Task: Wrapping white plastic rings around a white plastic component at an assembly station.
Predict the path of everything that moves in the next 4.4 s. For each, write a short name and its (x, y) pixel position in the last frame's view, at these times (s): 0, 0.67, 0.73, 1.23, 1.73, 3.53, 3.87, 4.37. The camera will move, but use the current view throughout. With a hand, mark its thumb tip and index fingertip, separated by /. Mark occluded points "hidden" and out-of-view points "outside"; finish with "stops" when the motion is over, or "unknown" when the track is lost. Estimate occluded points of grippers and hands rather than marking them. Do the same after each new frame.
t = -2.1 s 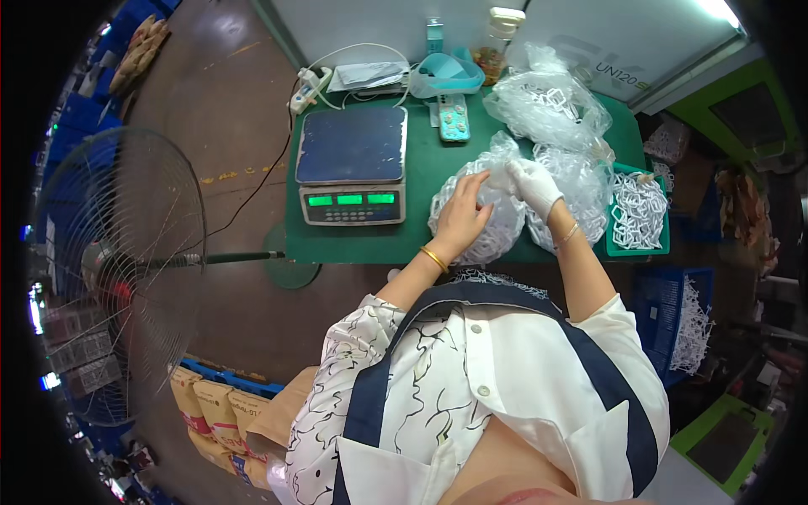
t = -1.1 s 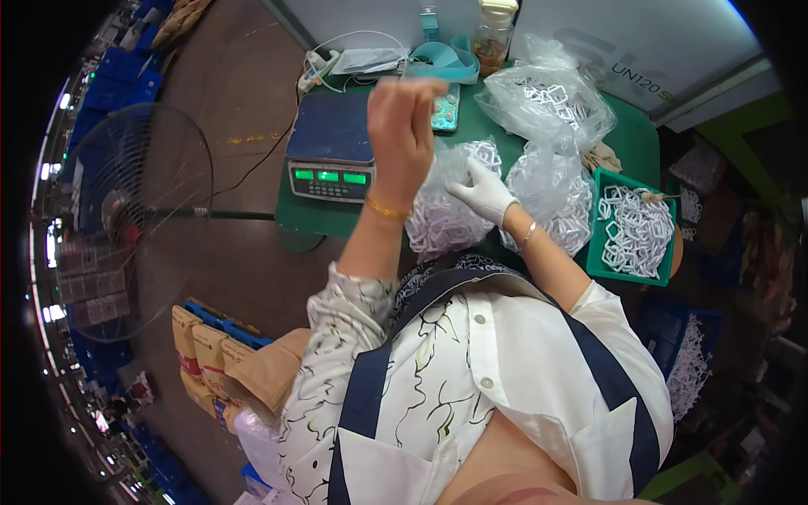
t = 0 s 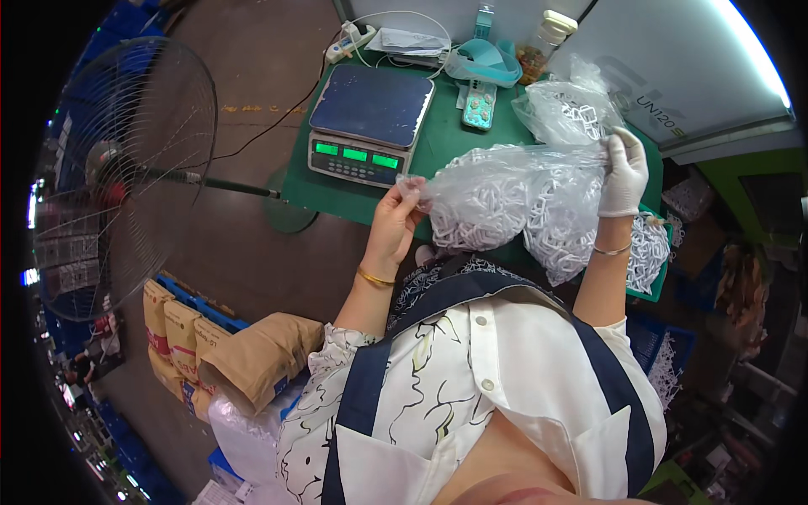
clear plastic bag of white rings: (482, 199) (464, 210) (464, 210) (464, 210) (464, 210) (465, 205) (501, 206) (705, 193)
left hand: (416, 191)/(420, 183) (416, 228)/(418, 214) (403, 218)/(404, 207) (392, 175)/(393, 173) (421, 177)/(422, 174) (430, 237)/(441, 241) (440, 256)/(442, 239) (685, 98)/(683, 107)
right hand: (615, 135)/(613, 127) (439, 124)/(421, 142) (439, 123)/(421, 138) (435, 121)/(421, 133) (465, 92)/(464, 89) (502, 194)/(494, 186) (549, 136)/(551, 142) (765, 146)/(768, 153)

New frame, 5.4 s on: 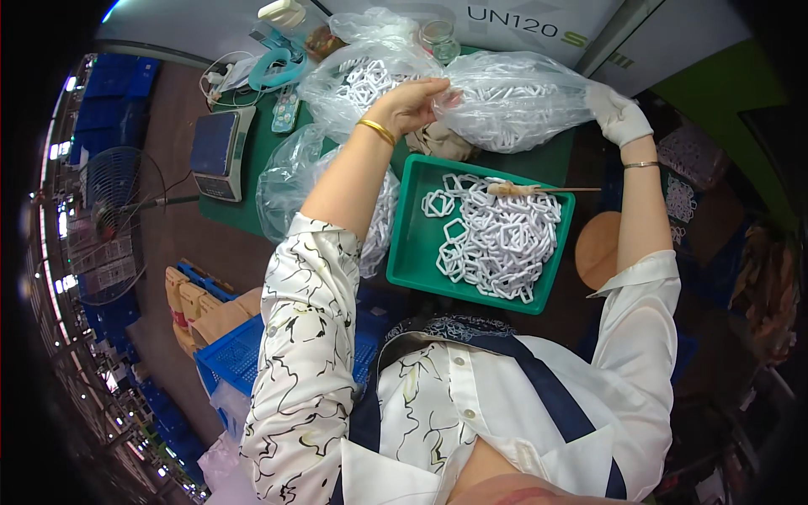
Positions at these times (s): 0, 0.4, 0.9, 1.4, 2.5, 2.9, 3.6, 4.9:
clear plastic bag of white rings: (515, 104) (509, 104) (517, 99) (499, 100) (514, 108) stops
left hand: (448, 77)/(456, 84) (423, 62)/(421, 73) (470, 73)/(463, 55) (483, 151)/(473, 150) (466, 349)/(467, 340) (477, 343)/(478, 335) unknown
right hand: (608, 86)/(597, 83) (590, 82)/(586, 89) (619, 76)/(606, 71) (517, 80)/(502, 60) (572, 328)/(567, 325) (588, 311)/(584, 309) (610, 254)/(607, 256) (611, 328)/(609, 320)

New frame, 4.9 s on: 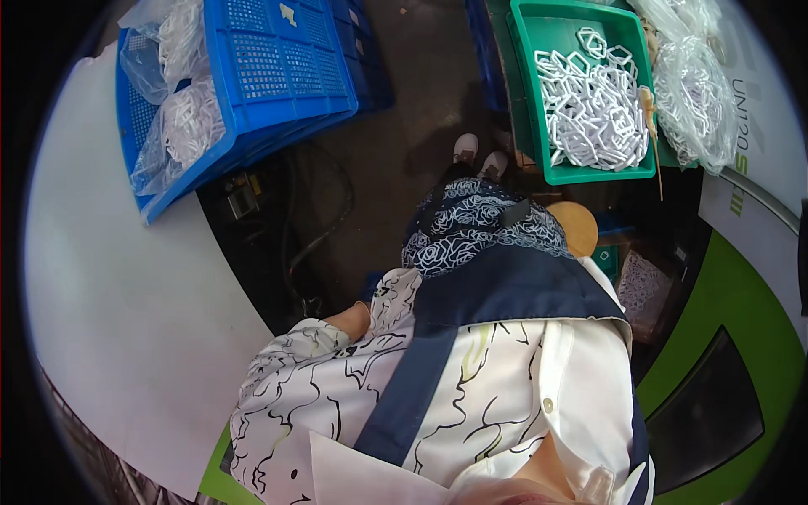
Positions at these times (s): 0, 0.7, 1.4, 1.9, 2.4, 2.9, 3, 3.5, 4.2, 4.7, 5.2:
round wooden stool: (573, 229) (573, 229) (573, 229) (573, 229) (596, 228) (577, 219) (576, 221) (546, 227) hidden hidden hidden
right hand: (567, 275)/(569, 268) (581, 289)/(579, 291) (558, 252)/(552, 258) (555, 274)/(543, 276) (562, 244)/(552, 245) (562, 249)/(550, 244) (559, 251)/(549, 242) (500, 262)/(504, 255) (598, 181)/(600, 184) (620, 191)/(623, 194) (615, 212)/(616, 215)

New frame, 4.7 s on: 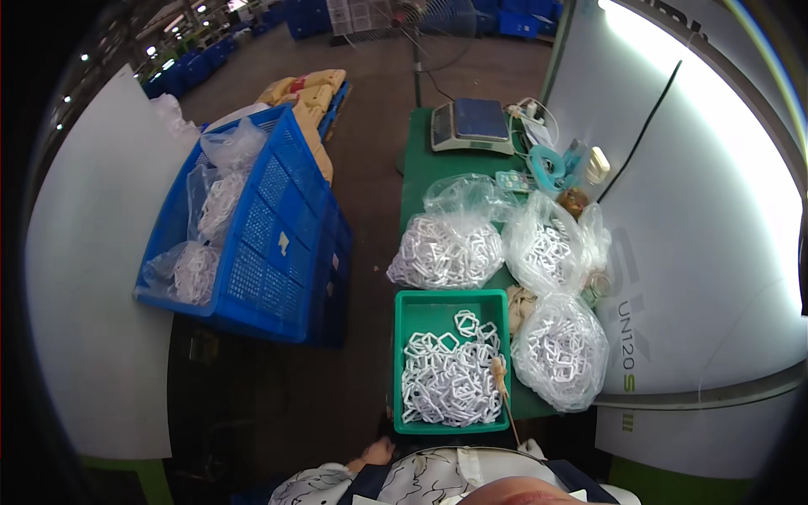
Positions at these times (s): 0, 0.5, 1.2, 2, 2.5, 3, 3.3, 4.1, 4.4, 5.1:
wooden stick with cream-wrapped tip: (502, 389) (502, 389) (502, 389) (502, 389) (505, 385) (513, 403) (517, 404) (503, 419) (486, 422) (515, 413)
white plastic ring: hidden hidden hidden hidden hidden hidden (448, 381) (473, 408) (470, 412) (495, 401)
left hand: (394, 445)/(387, 448) (435, 456)/(432, 451) (462, 459)/(461, 454) (459, 459)/(464, 454) (435, 410)/(439, 405) (452, 381)/(451, 372) (447, 385)/(448, 376) (472, 405)/(475, 399) (476, 407)/(489, 402) (500, 404)/(501, 395)
right hand: (515, 445)/(520, 447) (513, 464)/(517, 466) (521, 459)/(524, 465) (545, 434)/(549, 425) (520, 406)/(521, 391) (517, 428)/(514, 421) (519, 429)/(512, 427) (517, 439)/(510, 441) (511, 438)/(507, 440) (527, 434)/(520, 437)

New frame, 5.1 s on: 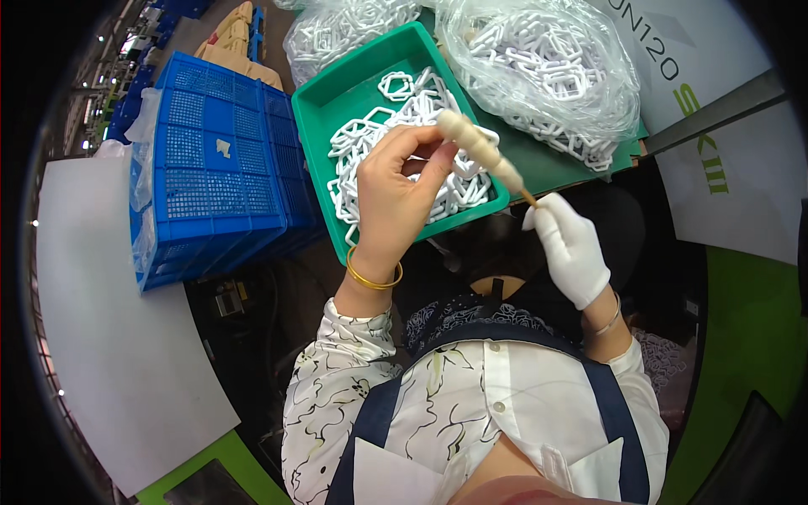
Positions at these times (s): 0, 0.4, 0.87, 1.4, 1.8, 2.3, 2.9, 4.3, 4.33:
clear plastic bag of white rings: (543, 69) (543, 69) (555, 74) (555, 70) (549, 86) stops
wooden stick with cream-wrapped tip: (486, 154) (645, 102) (640, 110) (633, 117) (611, 86) (615, 115) hidden (573, 132) (563, 134)
white plastic ring: (442, 145) (538, 15) hidden hidden hidden hidden hidden hidden hidden
bunch of white plastic rings: hidden hidden hidden hidden hidden hidden (389, 101) (562, 200) (561, 202)
left hand: (451, 146)/(449, 131) (525, 15)/(512, 8) (549, 60)/(541, 41) (540, 103)/(539, 81) (530, 181)/(526, 163) (392, 134)/(399, 123) (391, 110)/(394, 104) (559, 195)/(568, 175) (556, 193)/(562, 171)
right hand: (545, 205)/(539, 219) (640, 179)/(617, 189) (640, 183)/(617, 193) (637, 188)/(616, 197) (622, 162)/(603, 165) (617, 182)/(599, 185) unknown

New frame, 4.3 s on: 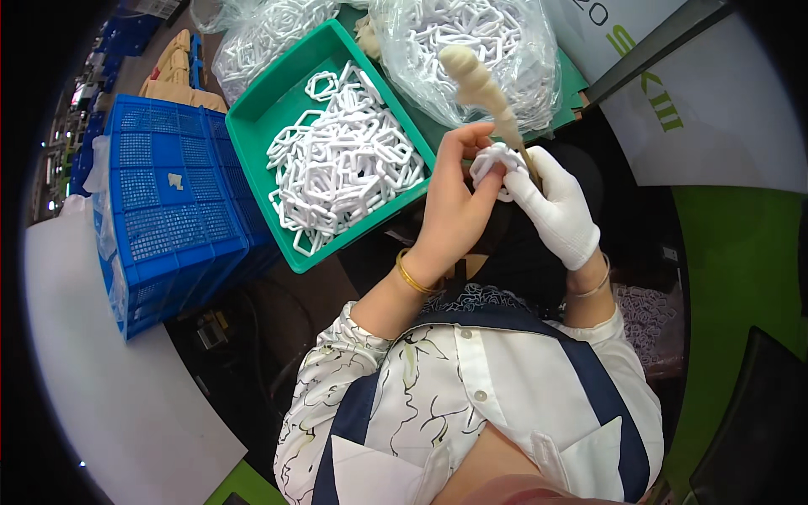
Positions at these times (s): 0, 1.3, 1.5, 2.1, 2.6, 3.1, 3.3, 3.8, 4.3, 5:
wooden stick with cream-wrapped tip: (487, 97) (419, 73) (452, 59) (418, 67) (461, 84) (587, 70) (573, 75) (549, 78) (536, 79) (517, 82)
bunch of white plastic rings: (497, 167) (427, 159) (416, 143) (426, 148) (410, 136) (326, 30) hidden hidden hidden hidden
bunch of white plastic rings: hidden hidden hidden hidden hidden hidden hidden hidden (379, 134) (345, 141)
left hand: (489, 158)/(491, 135) (430, 141)/(451, 122) (417, 139)/(436, 117) (423, 146)/(445, 129) (405, 136)/(427, 111) (358, 29)/outside (430, 26)/outside (346, 152)/(345, 129) (366, 144)/(372, 133) (351, 156)/(347, 139)
right hand: (508, 177)/(507, 163) (459, 149)/(466, 135) (460, 157)/(475, 139) (448, 152)/(452, 148) (500, 145)/(497, 156) (588, 135)/(566, 147) (588, 144)/(567, 155) (566, 141)/(548, 154) unknown

